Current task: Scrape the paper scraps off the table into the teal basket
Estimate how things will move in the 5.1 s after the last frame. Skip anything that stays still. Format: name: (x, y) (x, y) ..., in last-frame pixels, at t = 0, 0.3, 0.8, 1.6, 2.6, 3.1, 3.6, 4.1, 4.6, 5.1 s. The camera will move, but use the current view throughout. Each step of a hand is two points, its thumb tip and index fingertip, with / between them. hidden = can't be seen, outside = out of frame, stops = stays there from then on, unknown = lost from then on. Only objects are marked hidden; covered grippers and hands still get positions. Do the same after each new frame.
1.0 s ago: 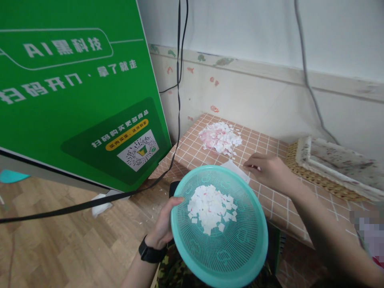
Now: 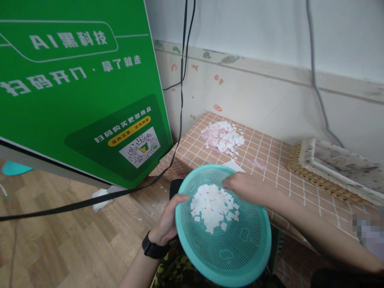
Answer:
teal plastic basket: (223, 225) (222, 225) (223, 225) (224, 226) (221, 221) (220, 223) (221, 223) (223, 223) (222, 221) (221, 217)
right hand: (230, 187)/(231, 193) (225, 188)/(226, 193) (231, 184)/(231, 189) (226, 191)/(228, 195) (236, 179)/(234, 185) (264, 159)/(259, 161) (249, 174)/(248, 180) (231, 192)/(233, 198) (240, 178)/(242, 184) (257, 159)/(254, 162)

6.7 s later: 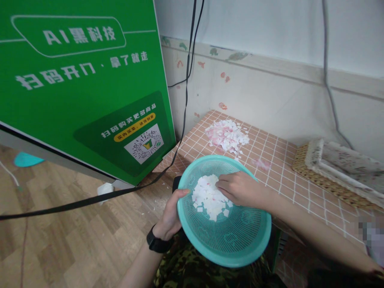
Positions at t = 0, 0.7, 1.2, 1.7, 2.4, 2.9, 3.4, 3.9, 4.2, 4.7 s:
teal plastic basket: (224, 211) (219, 214) (226, 213) (230, 218) (193, 228) (193, 224) (197, 220) (200, 216) stops
white scraper card: hidden hidden hidden hidden (238, 172) (256, 168) (230, 157) (217, 155) (233, 164) (261, 176)
heap of white paper scraps: (211, 197) (213, 194) (215, 196) (219, 197) (194, 218) (193, 213) (199, 210) (203, 207) stops
left hand: (189, 190)/(199, 190) (180, 194)/(190, 191) (187, 191)/(197, 192) (182, 194)/(193, 193) (167, 216)/(166, 217) (169, 211)/(168, 212) unknown
right hand: (221, 189)/(224, 192) (269, 157)/(269, 159) (269, 156)/(271, 158) (267, 160)/(264, 162) (237, 183)/(247, 168) (261, 169)/(264, 166) (232, 169)/(227, 162) (214, 171)/(211, 158) (233, 183)/(228, 169) (266, 194)/(259, 179)

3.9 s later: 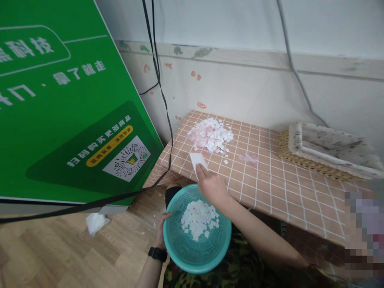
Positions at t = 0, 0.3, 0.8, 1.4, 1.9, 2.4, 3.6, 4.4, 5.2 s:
teal plastic basket: (197, 229) (198, 229) (198, 229) (199, 225) (199, 225) (203, 227) (206, 217) (206, 219) (204, 220)
white scraper card: (199, 164) (216, 171) (247, 178) (243, 148) (243, 152) (242, 151) (237, 180) (241, 155) (229, 155)
heap of white paper scraps: (199, 218) (200, 219) (201, 219) (200, 214) (200, 214) (203, 214) (204, 206) stops
left hand: (173, 213)/(178, 214) (174, 213)/(178, 214) (174, 213)/(178, 215) (175, 211)/(178, 212) (175, 212)/(178, 213) (178, 211)/(182, 213) (180, 202)/(185, 204) stops
right hand: (202, 179)/(196, 165) (223, 187)/(215, 173) (258, 192)/(248, 178) (248, 149)/(245, 148) (251, 153)/(247, 152) (249, 151)/(243, 149) (245, 184)/(236, 178) (247, 159)/(243, 154) (235, 160)/(229, 156)

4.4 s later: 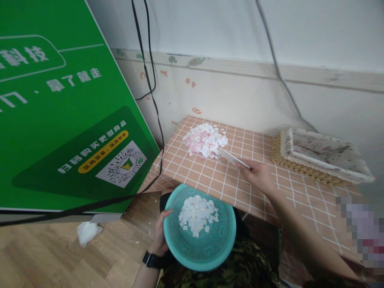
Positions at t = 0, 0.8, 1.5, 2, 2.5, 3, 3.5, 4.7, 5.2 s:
teal plastic basket: (200, 226) (198, 228) (198, 230) (198, 230) (196, 230) (198, 231) (189, 229) (195, 228) (202, 230)
white scraper card: (235, 160) (222, 161) (214, 155) (214, 159) (217, 160) (186, 176) (232, 168) (246, 154) (232, 148)
heap of white paper scraps: (198, 214) (197, 215) (196, 217) (196, 217) (195, 218) (196, 219) (190, 218) (196, 224) (201, 223)
left hand: (174, 210)/(179, 211) (172, 212)/(178, 212) (172, 213)/(177, 214) (172, 213)/(177, 214) (170, 215)/(174, 217) (172, 214)/(177, 217) (166, 216)/(169, 217) (171, 219)/(175, 219) (177, 218)/(182, 219)
right hand: (240, 164)/(236, 159) (228, 166)/(223, 162) (219, 157)/(214, 155) (219, 160)/(215, 158) (224, 163)/(219, 162) (199, 189)/(187, 178) (238, 175)/(232, 168) (251, 155)/(247, 153) (235, 149)/(234, 150)

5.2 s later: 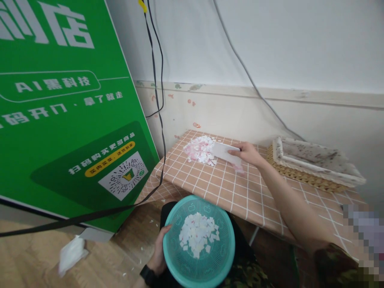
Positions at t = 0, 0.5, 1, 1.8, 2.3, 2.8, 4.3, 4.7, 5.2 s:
white scraper card: (227, 153) (229, 155) (235, 157) (230, 158) (232, 163) (232, 176) (227, 180) (228, 188) (227, 184)
right hand: (229, 153)/(229, 155) (233, 152)/(233, 155) (237, 154)/(235, 155) (233, 157)/(231, 158) (234, 161)/(232, 162) (238, 178)/(235, 180) (233, 184)/(229, 185) (232, 194)/(224, 188) (233, 190)/(226, 184)

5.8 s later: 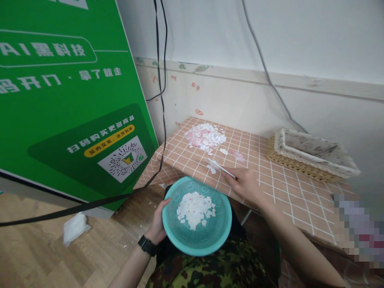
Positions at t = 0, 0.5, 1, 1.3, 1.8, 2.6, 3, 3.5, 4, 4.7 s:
white scraper card: (221, 170) (226, 176) (228, 178) (225, 179) (220, 183) (230, 167) (221, 175) (240, 160) (231, 158) (220, 164)
left hand: (172, 201)/(177, 201) (171, 196)/(174, 198) (171, 194)/(176, 195) (170, 193)/(177, 193) (170, 193)/(175, 194) (171, 194)/(174, 194) (171, 193)/(174, 194) (170, 194)/(174, 195) (170, 198)/(173, 199) (171, 204)/(174, 204)
right hand: (228, 174)/(220, 169) (231, 182)/(225, 177) (233, 186)/(226, 180) (229, 186)/(222, 180) (228, 186)/(221, 182) (234, 171)/(231, 169) (226, 178)/(218, 177) (242, 165)/(240, 161) (236, 163)/(232, 162) (228, 176)/(221, 166)

